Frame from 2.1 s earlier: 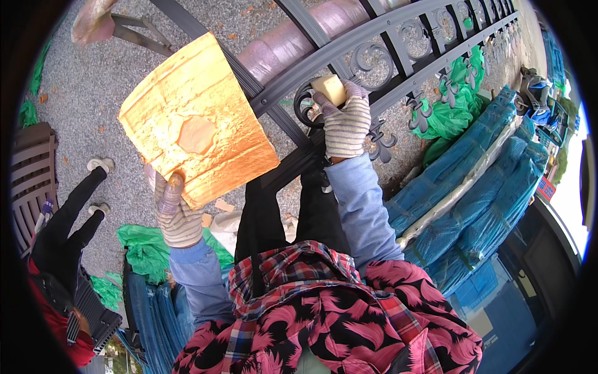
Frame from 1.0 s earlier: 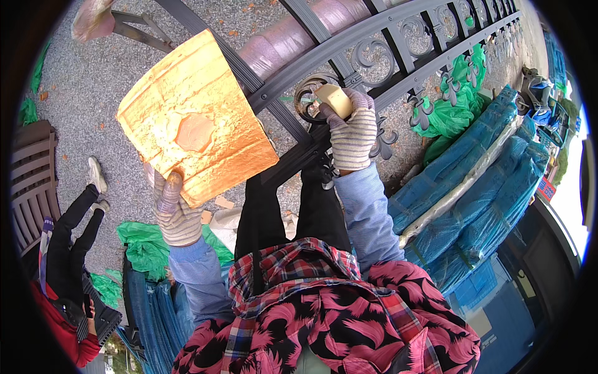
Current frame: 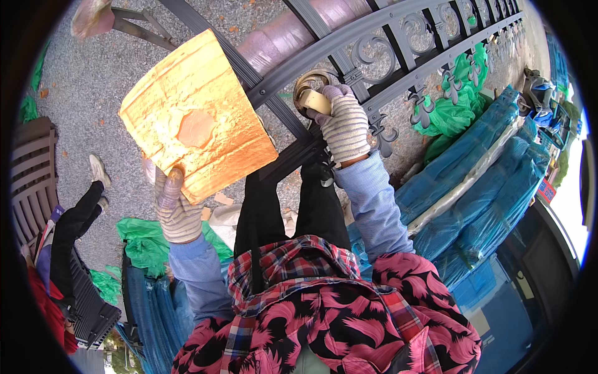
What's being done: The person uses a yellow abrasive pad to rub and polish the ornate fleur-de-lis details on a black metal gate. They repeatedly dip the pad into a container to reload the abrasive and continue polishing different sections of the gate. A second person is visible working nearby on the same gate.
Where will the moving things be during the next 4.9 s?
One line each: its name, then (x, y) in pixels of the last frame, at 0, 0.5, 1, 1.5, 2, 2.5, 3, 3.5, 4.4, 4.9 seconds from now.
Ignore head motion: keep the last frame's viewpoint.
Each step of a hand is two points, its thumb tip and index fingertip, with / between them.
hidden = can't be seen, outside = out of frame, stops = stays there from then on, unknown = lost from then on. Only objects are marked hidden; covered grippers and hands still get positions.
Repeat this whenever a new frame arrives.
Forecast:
square board coated in gold paint: (198, 118) (201, 119) (213, 115) (243, 112) (248, 107) (211, 107) (210, 108) (212, 107) (211, 110) (224, 104)
yellow sponge pad: (315, 102) (322, 100) (338, 92) (311, 127) (312, 122) (327, 81) (315, 86) (336, 76) (315, 84) (399, 87)
left hand: (177, 175)/(166, 137) (178, 177)/(170, 141) (190, 170)/(182, 136) (217, 154)/(219, 125) (224, 151)/(223, 122) (188, 158)/(181, 130) (188, 158)/(179, 127) (188, 158)/(183, 129) (191, 161)/(182, 131) (202, 156)/(193, 122)
right hand: (314, 115)/(324, 91) (324, 113)/(323, 87) (331, 104)/(348, 85) (298, 146)/(317, 108) (304, 135)/(320, 103) (321, 92)/(337, 71) (310, 100)/(320, 72) (328, 86)/(347, 67) (308, 97)/(322, 72) (385, 93)/(407, 84)

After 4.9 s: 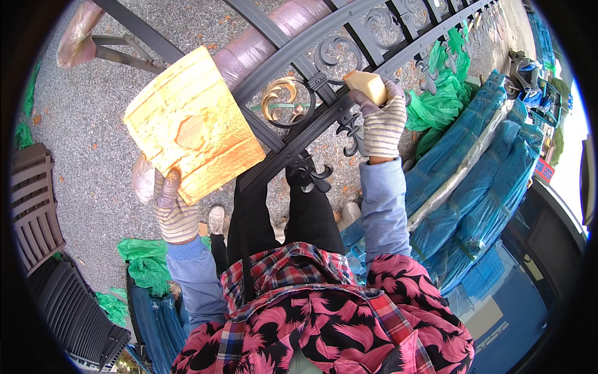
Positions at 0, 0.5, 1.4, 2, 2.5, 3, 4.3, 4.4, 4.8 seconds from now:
square board coated in gold paint: (193, 126) (224, 105) (235, 97) (212, 107) (204, 117) (239, 109) (299, 54) (295, 53) (292, 51)
yellow sponge pad: (366, 87) (345, 43) (341, 60) (325, 45) (299, 72) (365, 88) (359, 41) (349, 52) (360, 39)
left hand: (176, 177)/(168, 145) (199, 157)/(191, 130) (213, 144)/(202, 116) (187, 156)/(179, 130) (182, 171)/(176, 139) (210, 162)/(205, 120) (276, 95)/(265, 68) (272, 91)/(260, 66) (270, 91)/(254, 62)
right hand: (352, 95)/(374, 82) (333, 51)/(357, 39) (331, 71)/(349, 53) (314, 57)/(335, 43) (298, 83)/(301, 56) (348, 101)/(378, 79) (353, 51)/(365, 38) (344, 64)/(353, 44) (353, 49)/(365, 34)

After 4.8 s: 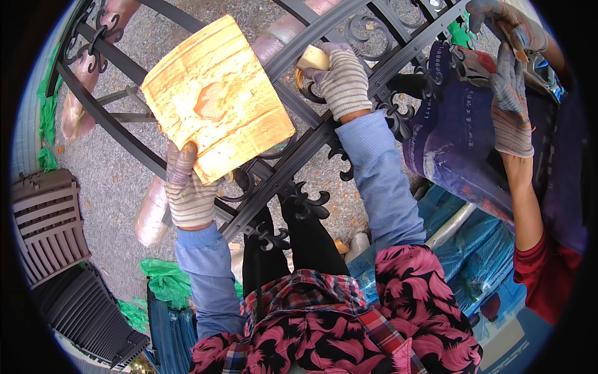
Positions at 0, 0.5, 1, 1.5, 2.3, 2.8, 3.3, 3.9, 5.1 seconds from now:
square board coated in gold paint: (217, 99) (212, 97) (208, 99) (205, 102) (183, 124) (187, 123) (191, 124) (201, 126) (206, 109)
yellow sponge pad: (313, 59) (328, 51) (331, 73) (331, 59) (324, 83) (289, 111) (270, 116) (305, 139) (358, 143)
left hand: (192, 146)/(192, 116) (187, 146)/(191, 115) (182, 147)/(184, 118) (180, 151)/(185, 121) (163, 176)/(162, 150) (166, 171)/(169, 143) (168, 165)/(169, 132) (175, 163)/(177, 126) (179, 153)/(185, 117)
right hand: (307, 72)/(319, 52) (316, 65)/(336, 50) (322, 84)/(334, 64) (323, 71)/(342, 57) (317, 97)/(331, 72) (283, 122)/(298, 105) (277, 170)/(276, 147) (281, 159)/(253, 157) (345, 147)/(369, 129)

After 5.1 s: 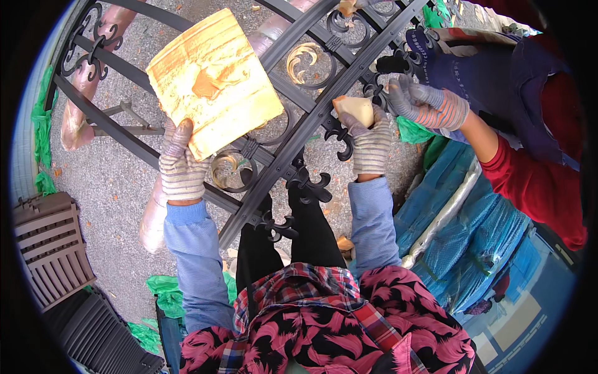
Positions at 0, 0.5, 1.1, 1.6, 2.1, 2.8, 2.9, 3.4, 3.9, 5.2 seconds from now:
square board coated in gold paint: (215, 84) (212, 86) (218, 82) (212, 76) (206, 93) (226, 102) (239, 102) (282, 110) (292, 88) (311, 82)
yellow sponge pad: (354, 110) (310, 44) (330, 55) (316, 114) (300, 100) (338, 113) (318, 115) (306, 120) (406, 148) (381, 136)
left hand: (190, 124)/(193, 96) (188, 128)/(190, 103) (191, 125)/(191, 102) (182, 118)/(178, 94) (178, 131)/(175, 109) (204, 136)/(205, 107) (219, 134)/(220, 103) (260, 142)/(260, 108) (267, 115)/(260, 85) (282, 102)/(275, 77)
right hand: (343, 114)/(362, 97) (300, 56)/(320, 43) (316, 68)/(335, 51) (306, 126)/(320, 105) (290, 113)/(305, 96) (321, 125)/(343, 102) (309, 129)/(329, 99) (311, 140)/(326, 111) (395, 155)/(411, 143) (372, 147)/(378, 130)

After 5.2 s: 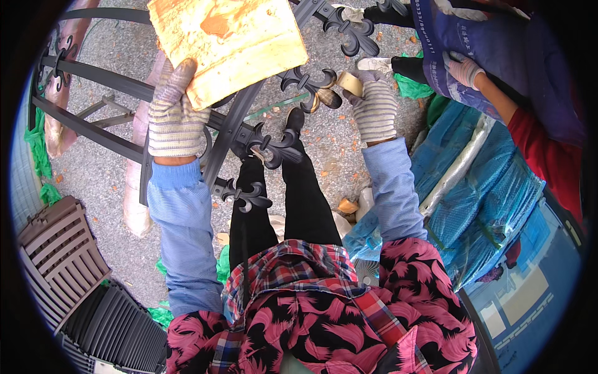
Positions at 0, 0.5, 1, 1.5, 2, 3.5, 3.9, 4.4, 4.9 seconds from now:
square board coated in gold paint: (227, 33) (213, 36) (190, 65) (192, 91) (202, 97) (235, 141) (263, 138) (203, 127) (185, 124)
yellow sponge pad: (350, 84) (331, 87) (309, 81) (319, 52) (338, 84) (331, 127) (286, 150) (290, 145) (294, 167)
left hand: (188, 65)/(188, 40) (168, 75)/(174, 51) (151, 105)/(156, 73) (159, 125)/(164, 91) (170, 137)/(167, 101) (216, 178)/(211, 141) (246, 172)/(243, 136) (182, 165)/(171, 129) (161, 158)/(159, 127)
right hand: (341, 98)/(346, 76) (331, 99)/(333, 76) (310, 91)/(313, 69) (319, 65)/(327, 41) (328, 100)/(340, 80) (321, 142)/(340, 111) (294, 160)/(300, 131) (297, 159)/(300, 139) (297, 171)/(300, 151)

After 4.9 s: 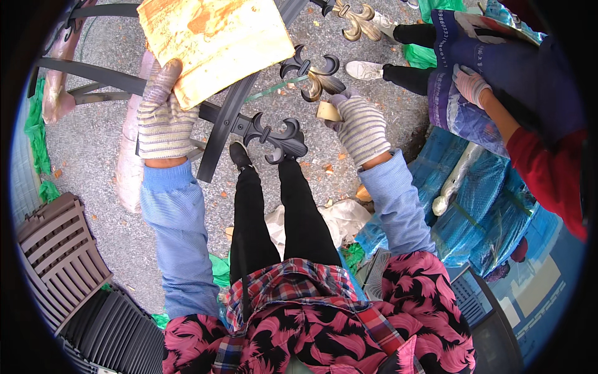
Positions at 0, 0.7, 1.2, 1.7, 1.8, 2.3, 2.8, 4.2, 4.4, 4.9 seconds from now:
square board coated in gold paint: (215, 30) (205, 43) (225, 44) (242, 40) (243, 37) (215, 40) (213, 2) (206, 30) stops
yellow sponge pad: (329, 112) (337, 54) (347, 61) (325, 49) (321, 47) (307, 41) (335, 76) (305, 73) (318, 70) (305, 69)
left hand: (178, 61)/(180, 39) (164, 76)/(167, 49) (178, 63)/(179, 36) (184, 43)/(192, 25) (176, 38)/(185, 23) (160, 33)/(171, 17) (160, 39)/(171, 17) (158, 68)/(167, 44) stops
right hand: (332, 117)/(335, 94) (329, 66)/(344, 46) (330, 72)/(343, 50) (319, 59)/(327, 37) (319, 60)/(325, 38) (319, 53)/(319, 32) (332, 94)/(341, 72) (301, 88)/(320, 72) (309, 84)/(327, 66) (309, 84)/(322, 63)

